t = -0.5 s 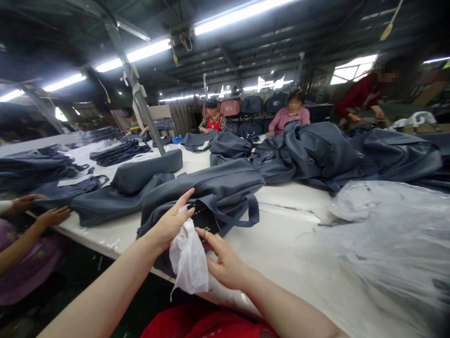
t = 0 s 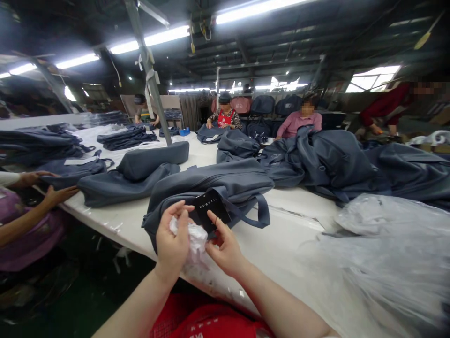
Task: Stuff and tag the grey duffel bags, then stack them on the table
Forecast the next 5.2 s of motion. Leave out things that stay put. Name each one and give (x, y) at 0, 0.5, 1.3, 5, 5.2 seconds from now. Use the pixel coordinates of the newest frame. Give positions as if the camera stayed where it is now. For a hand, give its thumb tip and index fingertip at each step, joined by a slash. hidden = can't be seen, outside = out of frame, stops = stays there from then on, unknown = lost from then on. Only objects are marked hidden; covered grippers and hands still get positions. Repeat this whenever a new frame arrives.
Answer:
grey duffel bag: (207, 192) (207, 192) (205, 198) (196, 145) (196, 145)
grey duffel bag: hidden hidden hidden (273, 156) (251, 192)
white cloth: (193, 242) (165, 261) (158, 233) hidden hidden
black and white hang tags: (209, 208) (215, 210) (216, 218) (187, 139) (187, 139)
left hand: (191, 216)/(185, 204) (207, 239)/(207, 227) (201, 202)/(203, 195) unknown

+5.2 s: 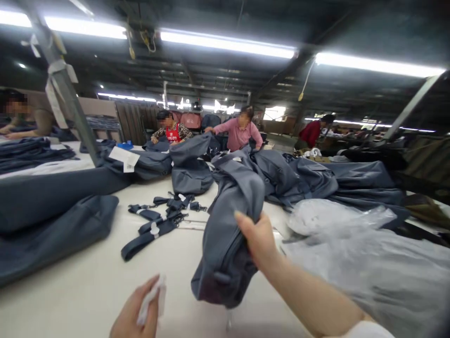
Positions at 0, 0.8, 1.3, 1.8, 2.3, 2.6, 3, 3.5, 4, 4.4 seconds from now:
grey duffel bag: (229, 235) (209, 289) (227, 312) (249, 304) (237, 303) (229, 312) (243, 300) (218, 277) (204, 275) (222, 291)
white cloth: hidden (145, 327) outside (195, 323) (176, 323) (232, 276) (250, 272) outside (119, 330) (161, 294)
right hand: (233, 215)/(232, 208) outside (266, 307)/(255, 292) (338, 337)/outside (287, 252)/(269, 233) (275, 244)/(275, 244) (271, 247)/(263, 238) (257, 223)/(257, 216) (238, 248)/(212, 239) (263, 317)/(240, 313)

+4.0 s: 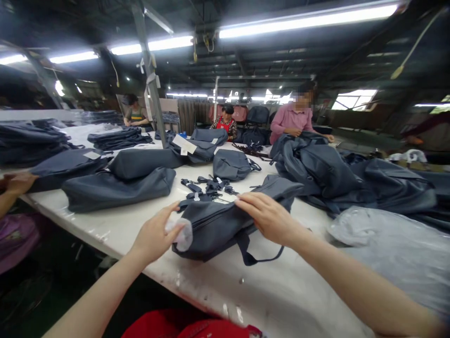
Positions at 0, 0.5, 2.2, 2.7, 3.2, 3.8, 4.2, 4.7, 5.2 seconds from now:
grey duffel bag: (229, 221) (240, 233) (228, 231) (224, 212) (218, 221) (213, 229) (209, 229) (208, 236) (210, 246)
white cloth: (179, 230) (201, 222) (192, 217) hidden hidden (163, 234) (153, 235) (151, 262) (147, 281)
folded grey shoulder strap: (194, 201) (194, 201) (194, 201) (194, 201) (194, 201) (168, 166) (173, 228) (171, 246) hidden
left hand: (182, 223)/(180, 204) (208, 199)/(209, 198) (190, 216)/(192, 212) (172, 241)/(175, 239) unknown
right hand: (258, 212)/(238, 198) (267, 259)/(250, 249) unknown

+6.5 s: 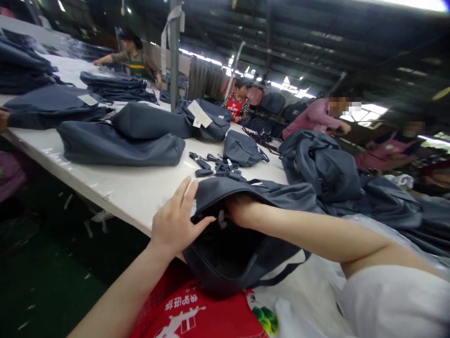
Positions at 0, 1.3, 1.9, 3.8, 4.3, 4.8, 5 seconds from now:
grey duffel bag: (246, 230) (293, 221) (257, 216) (234, 194) stops
white cloth: (172, 205) (266, 194) (186, 227) hidden hidden hidden (272, 269)
black and white hang tags: hidden hidden hidden hidden hidden (356, 290) (317, 295)
left hand: (203, 210)/(193, 186) (310, 209)/(293, 210) (232, 200)/(210, 205) unknown
right hand: (226, 225)/(224, 211) (310, 212)/(305, 202) (302, 187)/(299, 186) (367, 290)/(361, 289) unknown

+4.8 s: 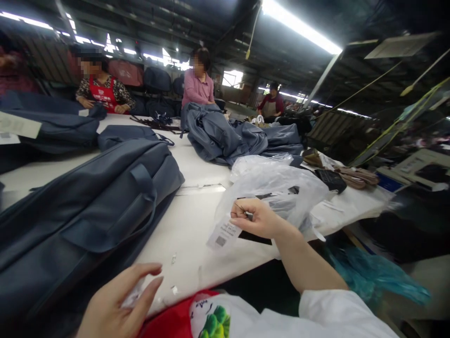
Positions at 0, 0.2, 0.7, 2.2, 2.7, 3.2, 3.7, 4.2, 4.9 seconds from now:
grey duffel bag: (88, 216) (88, 216) (88, 216) (88, 216) (88, 216) (88, 216) (88, 216) (83, 231) (95, 224)
white cloth: hidden (156, 284) outside (130, 307) (92, 294) (131, 315) outside outside outside
black and white hang tags: (225, 234) (186, 281) (146, 273) (153, 261) (148, 266) outside outside outside outside
right hand: (231, 220)/(247, 222) (192, 243)/(211, 237) (157, 266)/(177, 248) (161, 261)/(174, 254) (151, 272)/(168, 264) (149, 236)/(166, 243) (68, 293)/(102, 290) (111, 207)/(110, 194) (63, 215)/(54, 219)

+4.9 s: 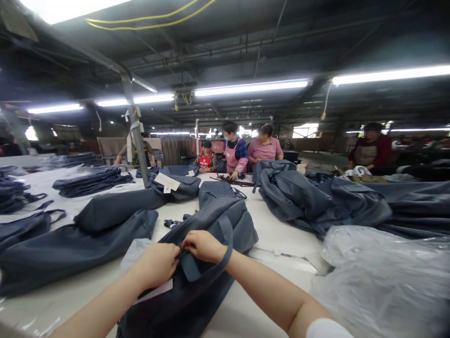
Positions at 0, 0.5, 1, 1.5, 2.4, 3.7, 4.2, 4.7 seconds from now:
grey duffel bag: (197, 263) (205, 255) (209, 243) (205, 250) (207, 253) (243, 225) (243, 225) (199, 265)
white cloth: (135, 255) (144, 249) (148, 253) (143, 260) (159, 278) hidden hidden (165, 306)
black and white hang tags: (155, 289) (163, 287) (178, 284) (173, 290) (180, 271) hidden hidden (209, 297)
left hand: (178, 259)/(176, 262) (179, 253)/(181, 257) (182, 258)/(188, 251) (179, 259)/(184, 251) (179, 236)/(185, 242) unknown
right hand: (186, 248)/(182, 250) (184, 252)/(178, 248) (186, 251)/(182, 247) (185, 252)/(184, 251) (199, 228)/(201, 234) unknown

